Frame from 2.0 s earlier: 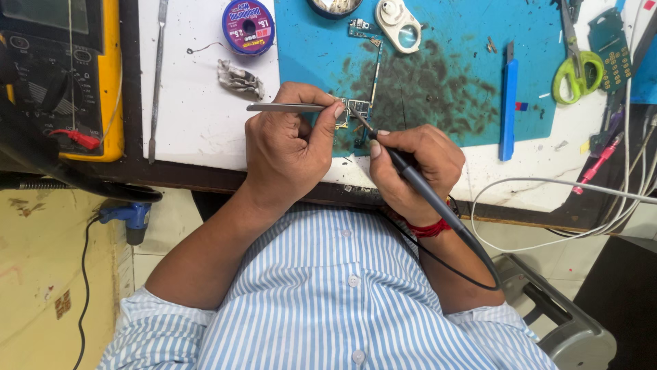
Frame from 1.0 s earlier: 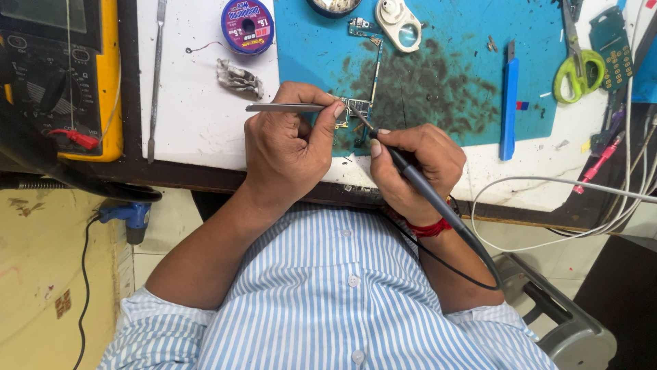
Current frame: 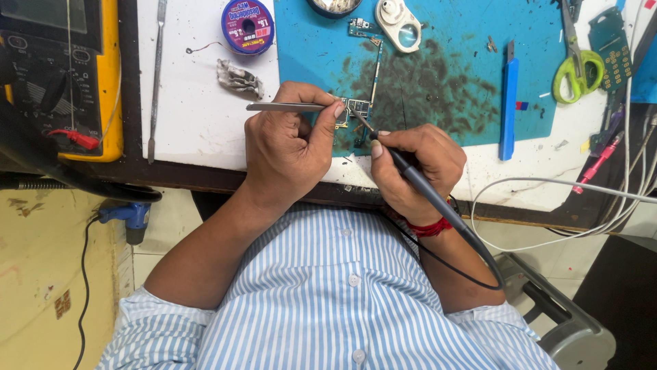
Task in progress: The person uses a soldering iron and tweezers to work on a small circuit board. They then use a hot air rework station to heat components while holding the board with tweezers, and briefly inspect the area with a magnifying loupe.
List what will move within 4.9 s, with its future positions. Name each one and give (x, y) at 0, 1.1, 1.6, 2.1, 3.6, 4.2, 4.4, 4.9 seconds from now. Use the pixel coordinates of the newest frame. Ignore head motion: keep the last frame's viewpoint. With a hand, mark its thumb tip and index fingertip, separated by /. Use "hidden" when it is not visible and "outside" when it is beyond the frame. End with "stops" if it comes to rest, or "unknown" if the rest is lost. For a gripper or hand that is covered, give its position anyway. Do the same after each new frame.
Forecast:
black soldering iron: (414, 177) (413, 177) (414, 177) (413, 176) (400, 143) (396, 139) (386, 137) (397, 133)
metal tweezers: (294, 107) (293, 109) (293, 108) (293, 108) (291, 101) (271, 104) (274, 124) (273, 115)
left hand: (338, 104)/(327, 104) (338, 105)/(326, 104) (337, 104)/(327, 105) (336, 104)/(326, 105) (339, 104)/(326, 101) (328, 102)/(316, 92) (330, 111)/(313, 100) (330, 104)/(316, 95)
right hand: (377, 145)/(386, 138) (378, 145)/(386, 137) (379, 145)/(387, 138) (378, 143)/(386, 137) (381, 119)/(394, 95) (361, 137)/(390, 91) (351, 137)/(382, 95) (372, 117)/(398, 82)

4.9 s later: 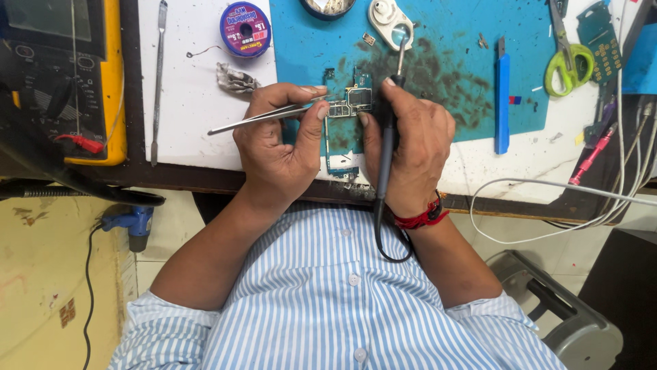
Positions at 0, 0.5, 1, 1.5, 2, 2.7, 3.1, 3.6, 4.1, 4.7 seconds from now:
black soldering iron: (389, 132) (402, 128) (396, 176) stops
metal tweezers: (267, 117) (273, 108) (287, 107) stops
left hand: (322, 105)/(308, 96) (324, 99)/(312, 93) (332, 102)/(322, 99) stops
right hand: (364, 117)/(388, 82) (379, 107)/(397, 72) (370, 147)/(382, 140) stops

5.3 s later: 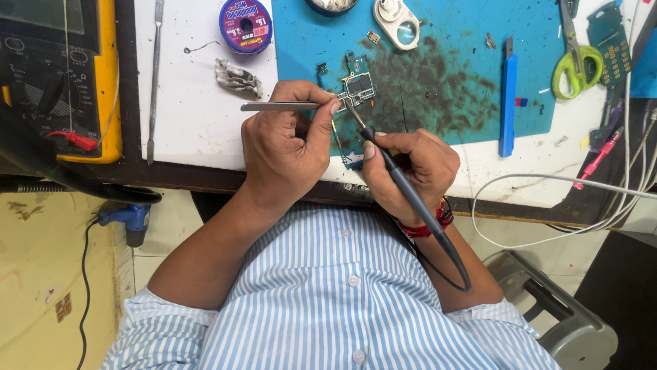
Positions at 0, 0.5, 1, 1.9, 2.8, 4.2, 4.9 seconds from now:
metal tweezers: (288, 106) (289, 107) (289, 105) (188, 219) (237, 220) (479, 146) (471, 148)
left hand: (334, 103)/(325, 102) (334, 102)/(326, 102) (333, 102)/(326, 102) (250, 195)/(219, 181) (296, 215)/(276, 187) (360, 144)/(338, 79) (356, 139)/(336, 76)

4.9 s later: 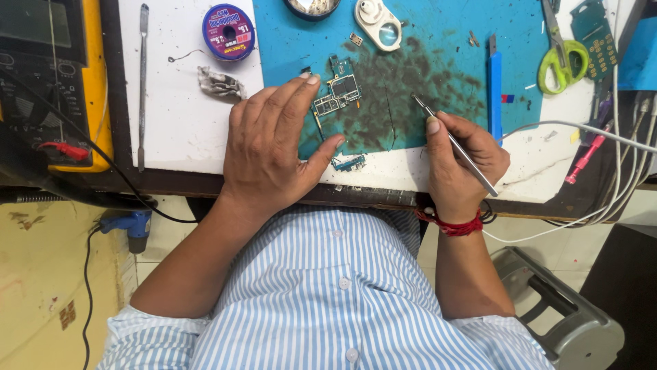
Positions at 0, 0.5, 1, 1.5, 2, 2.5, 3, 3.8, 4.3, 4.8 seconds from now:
metal tweezers: (455, 144) (381, 152) (365, 158) (372, 150) (371, 151) (370, 151) (388, 147) (375, 152) stops
left hand: (338, 141)/(312, 80) (322, 133)/(309, 82) (323, 132)/(312, 90) (324, 132)/(316, 95) stops
right hand: (436, 123)/(443, 115) (359, 136)/(365, 127) (342, 137)/(346, 129) (346, 132)/(351, 124) (346, 132)/(350, 124) (349, 133)/(353, 124) (363, 127)/(366, 120) (347, 132)/(350, 125) stops

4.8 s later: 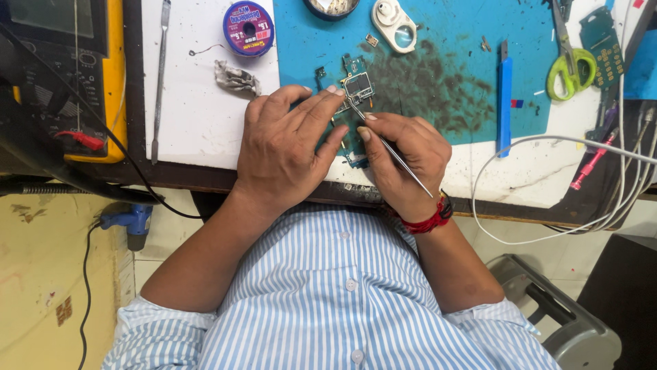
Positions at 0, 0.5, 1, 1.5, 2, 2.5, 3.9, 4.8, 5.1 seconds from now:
metal tweezers: (391, 149) (390, 148) (394, 149) (391, 150) (389, 152) (396, 151) (405, 156) (412, 154) (401, 151)
left hand: (344, 131)/(338, 93) (344, 130)/(338, 92) (345, 131)/(338, 92) (346, 131)/(339, 92) (347, 132)/(337, 86) (347, 133)/(337, 84) (338, 131)/(331, 120) (351, 138)/(331, 111) (348, 133)/(336, 112)
right hand: (365, 130)/(370, 122) (365, 130)/(369, 121) (365, 130)/(370, 122) (366, 130)/(371, 121) (366, 133)/(371, 125) (367, 132)/(373, 123) (374, 148)/(383, 136) (381, 135)/(387, 131) (371, 130)/(378, 124)

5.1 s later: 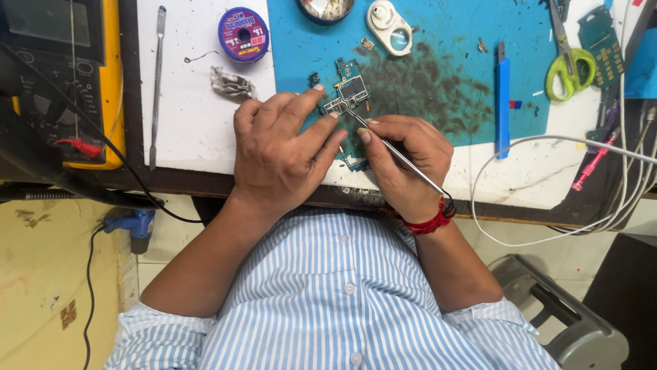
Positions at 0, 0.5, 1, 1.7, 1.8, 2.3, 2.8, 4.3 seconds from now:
right hand: (365, 132)/(373, 127) (360, 136)/(366, 131) (358, 136)/(366, 131) (358, 137)/(368, 133) (359, 136)/(368, 133) (359, 135)/(368, 131) (361, 134)/(370, 130) (380, 136)/(388, 136)

